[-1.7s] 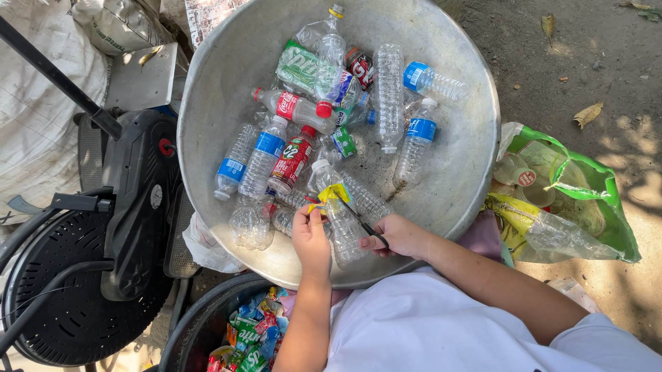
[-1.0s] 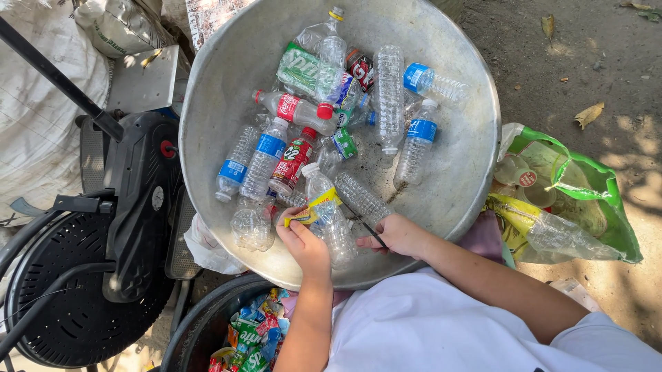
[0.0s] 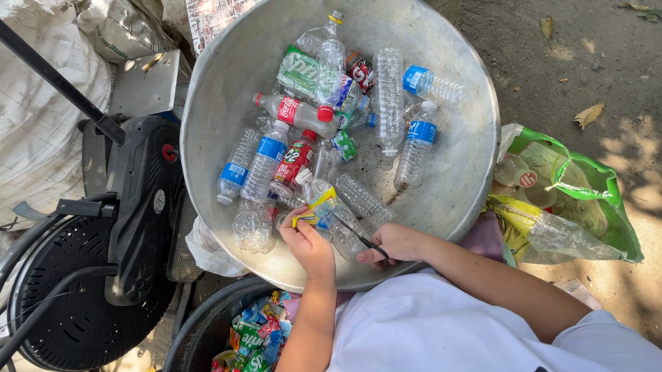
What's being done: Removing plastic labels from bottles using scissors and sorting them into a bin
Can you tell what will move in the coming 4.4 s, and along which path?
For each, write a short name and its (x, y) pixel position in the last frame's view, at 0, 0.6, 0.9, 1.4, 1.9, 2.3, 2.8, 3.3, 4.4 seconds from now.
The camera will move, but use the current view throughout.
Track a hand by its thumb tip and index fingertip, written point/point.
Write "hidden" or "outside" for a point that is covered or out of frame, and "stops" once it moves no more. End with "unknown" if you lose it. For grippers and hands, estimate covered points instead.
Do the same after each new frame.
black scissors: (362, 239) (366, 228) (366, 226) (364, 232) (366, 228) (366, 228) (368, 224) (366, 231) (364, 236)
clear bottle with white cap: (332, 214) (346, 218) (346, 218) (345, 222) (346, 219) stops
left hand: (298, 220)/(301, 216) (305, 218)/(309, 214) (304, 217)/(306, 214) (299, 221)/(300, 216) (296, 222)/(298, 217) (294, 222)/(294, 217) (291, 225)/(292, 220) (303, 220)/(296, 217) (325, 210)/(305, 208)
right hand: (357, 263)/(379, 265) (355, 245)/(377, 256) (355, 241)/(376, 254) (355, 254)/(377, 259) (355, 244)/(376, 255) (355, 246)/(377, 255) (355, 241)/(375, 252) (355, 250)/(376, 257) (355, 258)/(379, 262)

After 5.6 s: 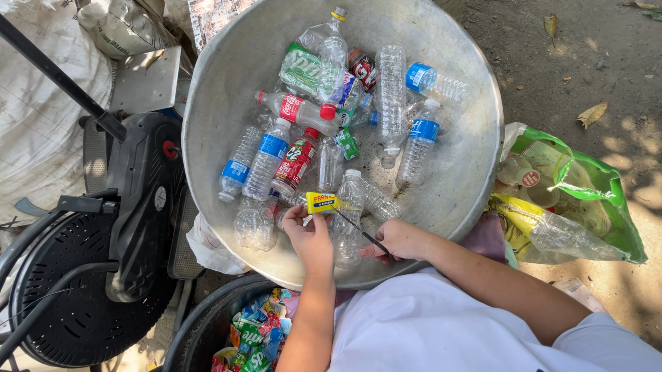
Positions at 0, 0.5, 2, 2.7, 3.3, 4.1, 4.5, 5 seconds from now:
black scissors: (365, 235) (367, 231) (366, 231) (364, 231) (363, 231) (363, 232) (363, 232) (375, 212)
clear bottle with white cap: (349, 218) (348, 218) (354, 215) (351, 215) (350, 213) (351, 206) stops
left hand: (314, 211)/(298, 208) (313, 220)/(297, 216) (309, 214)/(310, 208) (322, 212)/(318, 209) (312, 214)/(314, 205) (319, 211)/(311, 208) (318, 210)/(317, 210) (329, 220)/(320, 205)
right hand: (356, 257)/(381, 259) (356, 251)/(381, 256) (356, 251)/(379, 256) (354, 251)/(378, 256) (354, 251)/(377, 256) (354, 251)/(377, 255) (353, 254)/(378, 256) (360, 243)/(359, 229)

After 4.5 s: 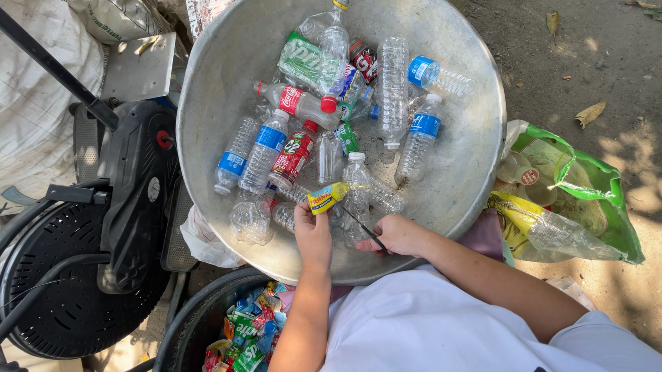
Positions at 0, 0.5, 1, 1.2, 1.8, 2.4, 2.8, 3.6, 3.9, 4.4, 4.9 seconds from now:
black scissors: (364, 227) (377, 208) (379, 210) (372, 219) (371, 232) (374, 213) (373, 212) (381, 207) (387, 196) (395, 185) (398, 176)
yellow and blue plastic label: (327, 197) (326, 204) (330, 203) (344, 198) (336, 202) (331, 202) (329, 203) (333, 206) (344, 209) (342, 206) (323, 211)
left hand: (319, 205)/(318, 204) (330, 215)/(320, 200) (331, 209)/(321, 197) (348, 207)/(328, 193) (326, 205)/(326, 204) (326, 204)/(328, 197) (326, 209)/(325, 195) (324, 209)/(323, 201) (335, 206)/(340, 204) (323, 204)/(322, 182) (286, 208)/(296, 192)
right hand: (354, 249)/(379, 252) (361, 238)/(361, 225) (364, 245)/(354, 212) (362, 250)/(354, 223) (361, 260)/(350, 224) (362, 242)/(355, 202) (361, 241)/(355, 203) (364, 229)/(363, 199) (368, 215)/(370, 204) (374, 207)/(380, 199) (377, 198)/(382, 192)

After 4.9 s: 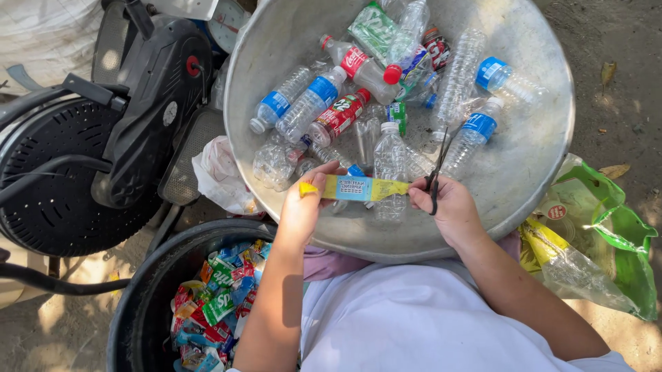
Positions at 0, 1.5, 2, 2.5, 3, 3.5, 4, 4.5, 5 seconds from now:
black scissors: (435, 176) (313, 168) (221, 221) (227, 260) (231, 290) (242, 299) (257, 299) (236, 299) (284, 213)
yellow and blue plastic label: (354, 188) (246, 225) (192, 268) (192, 315) (225, 259) (246, 333) (277, 335) (272, 336) hidden
left hand: (321, 174)/(334, 162) (200, 262)/(192, 255) unknown
right hand: (408, 191)/(413, 186) (308, 191)/(307, 185) (221, 239)/(244, 234) (206, 284)/(219, 277) (230, 306)/(242, 291) (246, 322)/(253, 312) (259, 324)/(260, 301) (248, 319)/(248, 297) (279, 250)/(260, 219)

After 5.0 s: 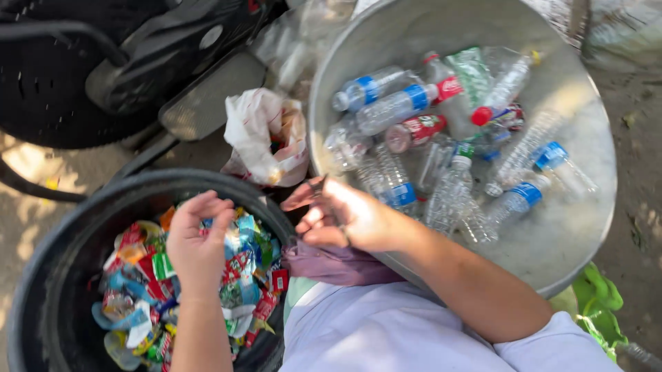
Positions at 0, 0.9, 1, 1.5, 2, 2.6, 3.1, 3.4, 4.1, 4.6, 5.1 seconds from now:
black scissors: (327, 205) (531, 222) (530, 223) (483, 228) (442, 247) (470, 245) (446, 253) stops
red C2 bottle: (416, 131) (419, 131) (410, 134) (422, 152) (417, 156) (434, 160) (436, 141) (438, 142) (434, 144) (427, 139) (430, 141)
left hand: (236, 215)/(214, 195) (397, 157)/(410, 119) (396, 160)/(405, 119) (421, 166)/(414, 150) (412, 174)/(414, 158) (429, 185)/(429, 148) (436, 182)/(429, 121) (439, 186)/(431, 120) (435, 188)/(426, 124) (429, 185)/(418, 119) (431, 188)/(420, 121)
right hand: (307, 240)/(298, 199) (498, 235)/(503, 219) (501, 234)/(506, 218) (468, 253)/(473, 236) (436, 270)/(436, 239) (462, 279)/(433, 247) (440, 279)/(436, 282) (444, 282)/(438, 283) (440, 280)/(438, 281) (445, 281)/(441, 282) (447, 277)/(440, 282)

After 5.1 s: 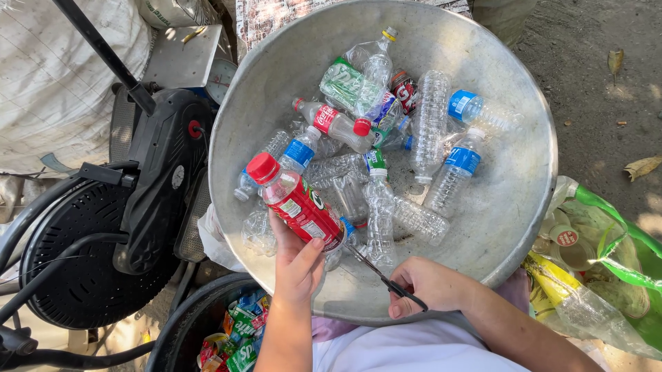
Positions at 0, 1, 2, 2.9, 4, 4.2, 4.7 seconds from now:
black scissors: (386, 280) (390, 276) (434, 217) (390, 275) stops
red C2 bottle: (299, 206) (316, 209) (355, 237) (311, 199) (329, 206) (316, 202) (314, 202)
left hand: (323, 245)/(280, 196) (330, 245)/(297, 193) (293, 219)/(332, 212) (309, 224)/(316, 196) (326, 228)/(333, 200) (315, 227)/(322, 198) (315, 228)/(317, 195)
right hand: (388, 316)/(401, 311) (390, 311)/(398, 303) (401, 235)/(414, 218) (379, 307)/(383, 284) (382, 306)/(388, 290) stops

